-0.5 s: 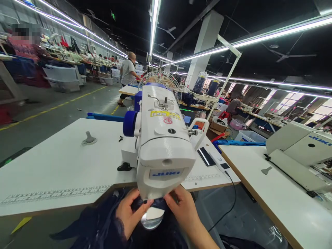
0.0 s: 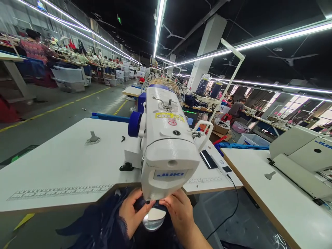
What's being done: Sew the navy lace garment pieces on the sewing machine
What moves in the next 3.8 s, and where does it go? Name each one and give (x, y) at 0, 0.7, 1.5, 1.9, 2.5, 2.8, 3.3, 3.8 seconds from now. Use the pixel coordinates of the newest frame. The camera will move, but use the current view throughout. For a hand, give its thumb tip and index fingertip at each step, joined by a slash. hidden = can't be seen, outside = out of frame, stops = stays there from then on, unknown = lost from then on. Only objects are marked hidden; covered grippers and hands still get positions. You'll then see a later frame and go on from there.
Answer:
navy lace garment: (112, 223) (113, 221) (111, 218) (111, 219) (110, 222) (101, 238) (90, 246) (132, 240)
left hand: (153, 197)/(149, 200) (153, 195)/(149, 196) (149, 193)/(148, 186) (150, 193)/(149, 187) (149, 193)/(147, 191) (145, 196)/(144, 198) (137, 197)/(135, 201) (138, 203)/(132, 203)
right hand: (165, 199)/(159, 200) (159, 196)/(160, 185) (171, 200)/(169, 194) (172, 200)/(170, 194) (171, 200)/(170, 195) (166, 199)/(166, 194) (164, 199)/(164, 197) (166, 200)/(168, 197)

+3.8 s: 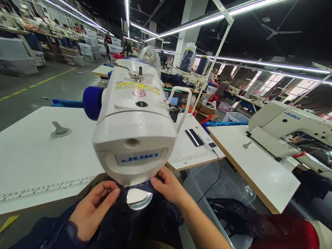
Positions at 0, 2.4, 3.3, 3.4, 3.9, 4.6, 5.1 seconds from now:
navy lace garment: (117, 225) (115, 232) (98, 197) (98, 197) (93, 202) (90, 211) (91, 212)
right hand: (152, 181)/(154, 179) (154, 219)/(151, 214) unknown

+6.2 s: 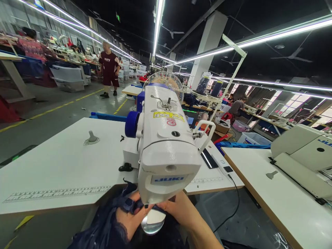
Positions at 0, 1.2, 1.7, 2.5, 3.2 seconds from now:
navy lace garment: (111, 223) (110, 221) (109, 223) (95, 236) outside
left hand: (151, 199)/(150, 196) (145, 194)/(149, 196) (146, 193)/(149, 196) (143, 197)/(140, 203) (133, 206)/(128, 211)
right hand: (156, 203)/(156, 185) (171, 201)/(167, 195) (171, 201)/(168, 196) (168, 200)/(165, 195) (165, 201)/(163, 199)

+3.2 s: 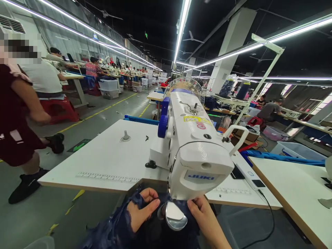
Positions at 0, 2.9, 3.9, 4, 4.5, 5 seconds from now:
navy lace garment: (123, 225) (144, 203) (144, 210) stops
left hand: (161, 197)/(156, 201) (176, 198)/(173, 199) (175, 196)/(173, 196) stops

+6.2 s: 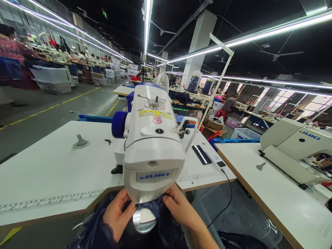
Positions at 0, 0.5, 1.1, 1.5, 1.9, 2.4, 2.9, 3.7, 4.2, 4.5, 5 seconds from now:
navy lace garment: (103, 228) (100, 231) (100, 232) (99, 233) (88, 248) outside (120, 248) outside outside outside (128, 234)
left hand: (140, 197)/(136, 193) (138, 198)/(136, 194) (138, 194)/(133, 196) (137, 193)/(134, 196) (133, 198)/(132, 203) (126, 200)/(123, 209) (124, 209)/(119, 207) outside unknown
right hand: (164, 200)/(159, 192) (165, 200)/(161, 194) (164, 199)/(161, 194) (164, 199)/(161, 196) (161, 199)/(158, 194) (158, 198)/(155, 192) (160, 200)/(158, 197) outside (157, 246)/(151, 248) outside (165, 180)/(163, 182)

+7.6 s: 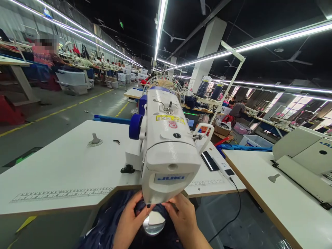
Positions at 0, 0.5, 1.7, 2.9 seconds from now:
navy lace garment: (112, 223) (112, 220) (111, 223) outside
left hand: (154, 201)/(151, 199) (155, 201)/(152, 199) (152, 198)/(148, 191) (145, 200)/(144, 203)
right hand: (164, 203)/(162, 205) (158, 202)/(160, 186) (172, 200)/(171, 197) (167, 202)/(164, 195)

